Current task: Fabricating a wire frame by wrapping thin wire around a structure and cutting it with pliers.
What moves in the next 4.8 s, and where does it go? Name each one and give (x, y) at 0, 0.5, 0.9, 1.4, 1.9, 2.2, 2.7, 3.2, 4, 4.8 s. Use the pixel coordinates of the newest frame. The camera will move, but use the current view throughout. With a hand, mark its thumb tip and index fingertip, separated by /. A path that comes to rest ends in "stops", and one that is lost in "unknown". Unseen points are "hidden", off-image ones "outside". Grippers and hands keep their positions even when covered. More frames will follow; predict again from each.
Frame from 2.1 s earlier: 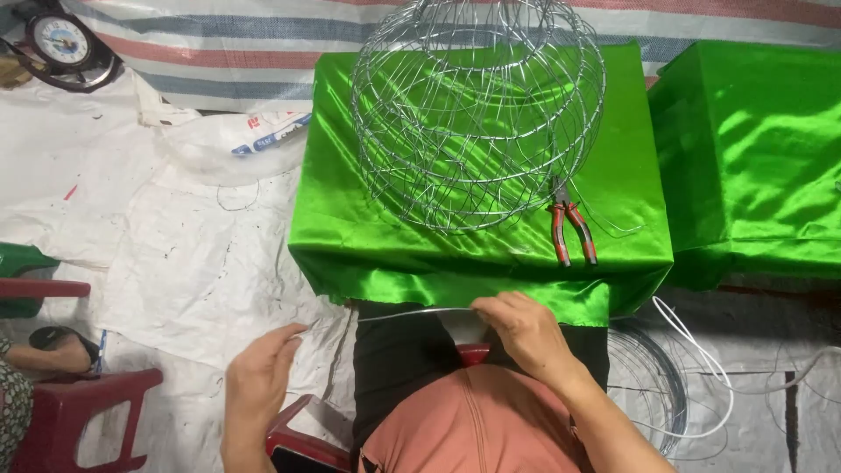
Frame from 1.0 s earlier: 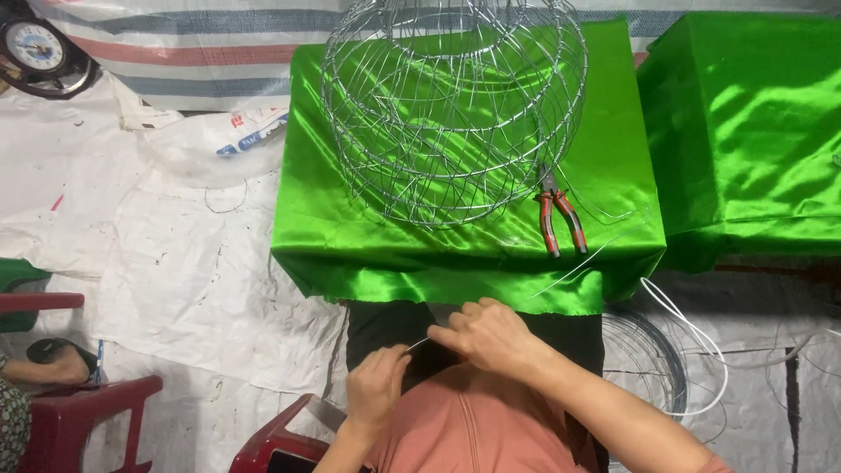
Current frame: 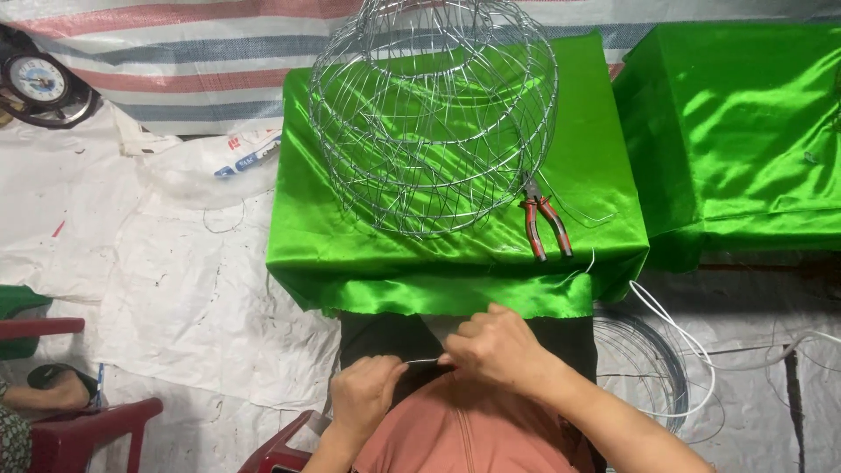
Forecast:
long thin wire strand: (431, 360) (434, 348) (435, 353) (432, 345) (427, 342) (417, 336) (400, 339) (397, 340) (434, 236) (406, 244)
left hand: (400, 363)/(396, 371) (409, 368)/(405, 371) (414, 362)/(416, 362) (364, 376)/(369, 372) (352, 375)/(360, 367) (351, 369)/(359, 362) (333, 368)/(342, 370) (344, 373)/(349, 364) (457, 234)/(469, 224) (447, 165)/(463, 163)
right hand: (437, 357)/(472, 353) (441, 340)/(471, 339) (467, 344)/(453, 343) (503, 324)/(480, 325) (515, 327)/(489, 321) (514, 316)/(491, 313) (500, 310)/(486, 311) (469, 311)/(487, 297) (467, 274)/(451, 261) (472, 270)/(465, 261)

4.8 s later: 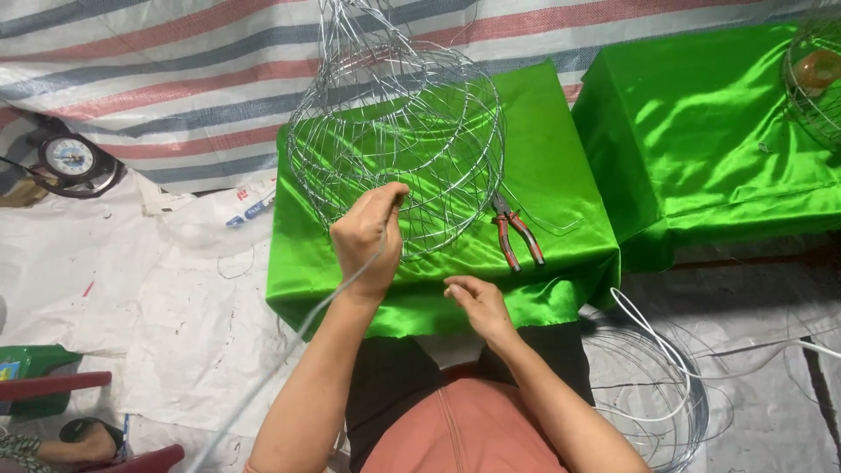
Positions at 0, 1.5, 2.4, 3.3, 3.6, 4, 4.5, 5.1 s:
long thin wire strand: (368, 263) (440, 242) (473, 273) (484, 303) (444, 253) (439, 254) (444, 263) (441, 255)
left hand: (396, 192)/(410, 189) (433, 222)/(440, 215) (451, 224)/(454, 219) (441, 203)/(445, 209) (431, 218)/(429, 222) (428, 226)/(429, 216) (437, 230)/(429, 202) (441, 226)/(438, 229)
right hand: (452, 286)/(446, 278) (441, 258)/(442, 257) (509, 315)/(512, 323) (524, 347)/(540, 333) (446, 257)/(444, 256) (439, 268)/(434, 261) (453, 287)/(447, 265) (438, 275)/(430, 265)

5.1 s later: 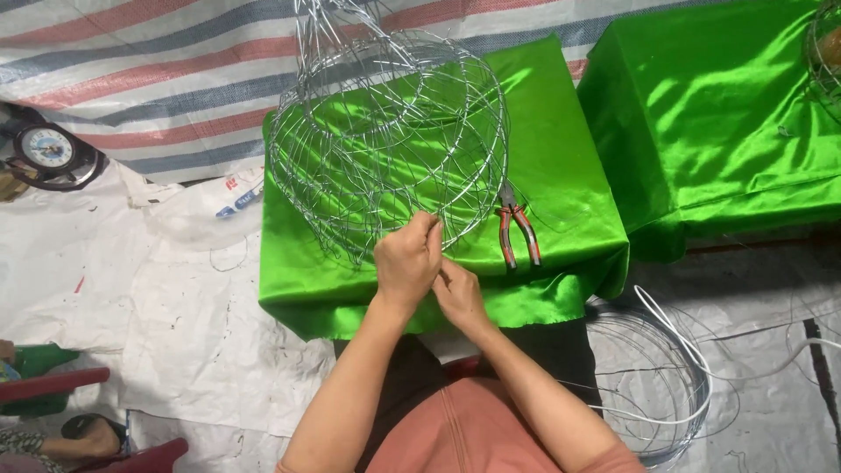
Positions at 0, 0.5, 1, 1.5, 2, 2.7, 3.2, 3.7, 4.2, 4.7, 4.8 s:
long thin wire strand: (440, 255) (444, 248) (450, 299) (440, 276) (447, 277) (442, 279) (435, 254) (453, 273) (450, 222) (528, 268) (549, 262)
left hand: (440, 227)/(437, 230) (442, 244)/(438, 241) (433, 299)/(453, 283) (440, 273)/(440, 266) (440, 255)/(441, 254) (431, 266)/(439, 256) (433, 263)/(434, 258) (430, 261)/(437, 255) (438, 261)/(444, 252) (435, 255)/(440, 245) (435, 252)/(443, 250)
right hand: (437, 273)/(429, 262) (443, 257)/(438, 267) (440, 252)/(438, 264) (450, 265)/(438, 260) (455, 278)/(443, 273) (451, 291)/(445, 303) (422, 249)/(415, 258) (447, 315)/(433, 288) (425, 184)/(406, 189) (449, 250)/(439, 224) (434, 233)/(430, 235)

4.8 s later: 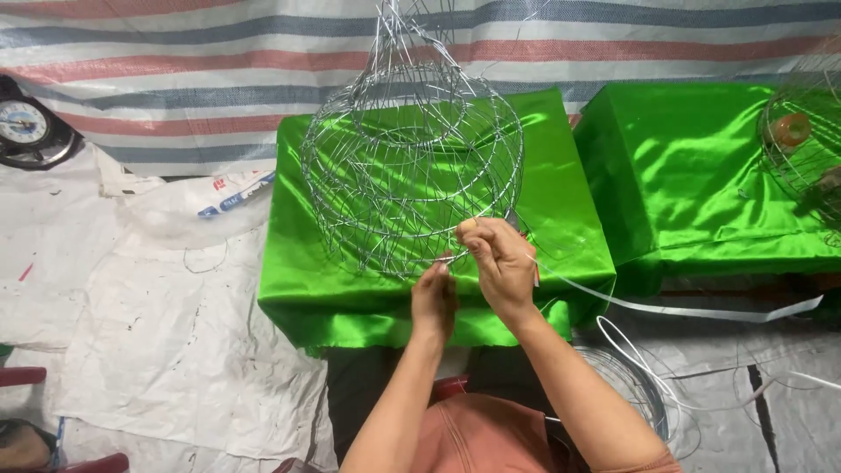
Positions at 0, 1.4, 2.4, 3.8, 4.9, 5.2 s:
red and black pliers: (518, 227) (515, 238) (457, 312) (455, 304) (487, 268) (484, 268)
long thin wire strand: (559, 277) (551, 206) (546, 227) (531, 229) (501, 183) (504, 186)
right hand: (467, 237)/(459, 240) (506, 257)/(518, 257) (473, 363)/(446, 322) (455, 327)/(451, 314) (508, 266)/(493, 247) (500, 263)/(497, 262)

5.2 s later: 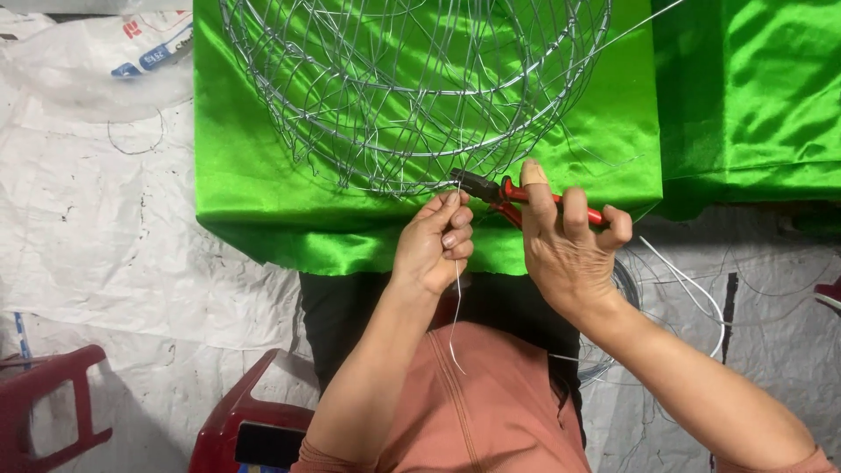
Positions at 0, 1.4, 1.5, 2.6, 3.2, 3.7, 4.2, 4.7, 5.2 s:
round wire frame: (414, 47) (406, 51) (404, 51) (404, 55) (411, 53) (391, 41) (395, 45) (397, 33) (403, 26)
red and black pliers: (513, 198) (517, 191) (517, 191) (525, 186) (534, 215) (514, 217) (498, 254) (534, 228) (570, 154)
long thin wire strand: (565, 72) (603, 135) (605, 115) (611, 156) (636, 174) (614, 184) (615, 178) (622, 181) (634, 182)
left hand: (454, 194)/(463, 195) (456, 193)/(463, 195) (456, 193)/(462, 195) (455, 193)/(464, 195) (480, 197)/(485, 202) (438, 190)/(445, 202) (456, 205)/(457, 199) stops
right hand: (542, 199)/(537, 196) (535, 188)/(535, 181) (533, 187)/(535, 181) (537, 182)/(537, 177) (563, 226)/(544, 209) (546, 239)/(526, 213) (501, 314)/(489, 271) (520, 272)/(523, 259) (553, 191)/(578, 152)

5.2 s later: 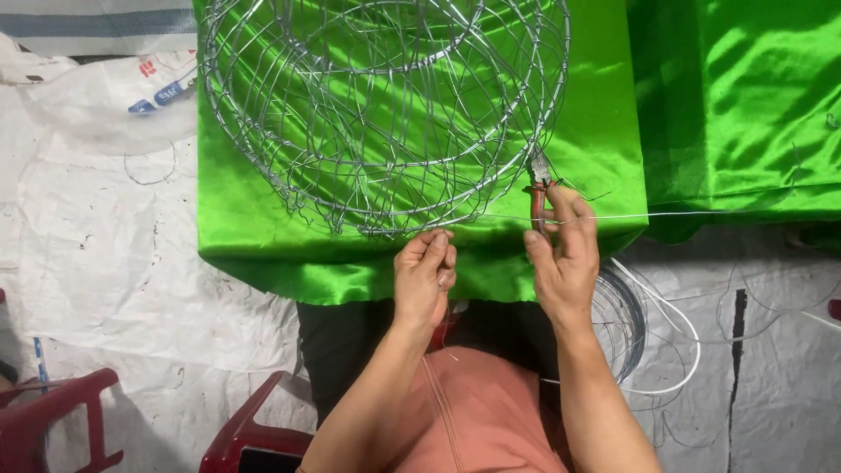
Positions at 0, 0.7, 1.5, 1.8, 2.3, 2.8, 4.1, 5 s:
red and black pliers: (543, 194) (558, 218) (586, 265) stops
long thin wire strand: (611, 217) (560, 155) (521, 107) (523, 112) (533, 107) (564, 145) (504, 97) (674, 126)
left hand: (442, 236)/(448, 232) (445, 243)/(443, 237) (450, 220)/(454, 217) (461, 224)/(453, 215) (455, 214)/(452, 223) (454, 218)/(453, 219) (447, 253)/(449, 241) (482, 220)/(474, 242)
right hand: (529, 229)/(552, 191) (487, 195)/(475, 186) (457, 181)/(450, 179) (450, 194)/(453, 182) (456, 208)/(460, 202) (448, 202)/(446, 201) (456, 155)/(458, 150) (775, 165)/(696, 112)

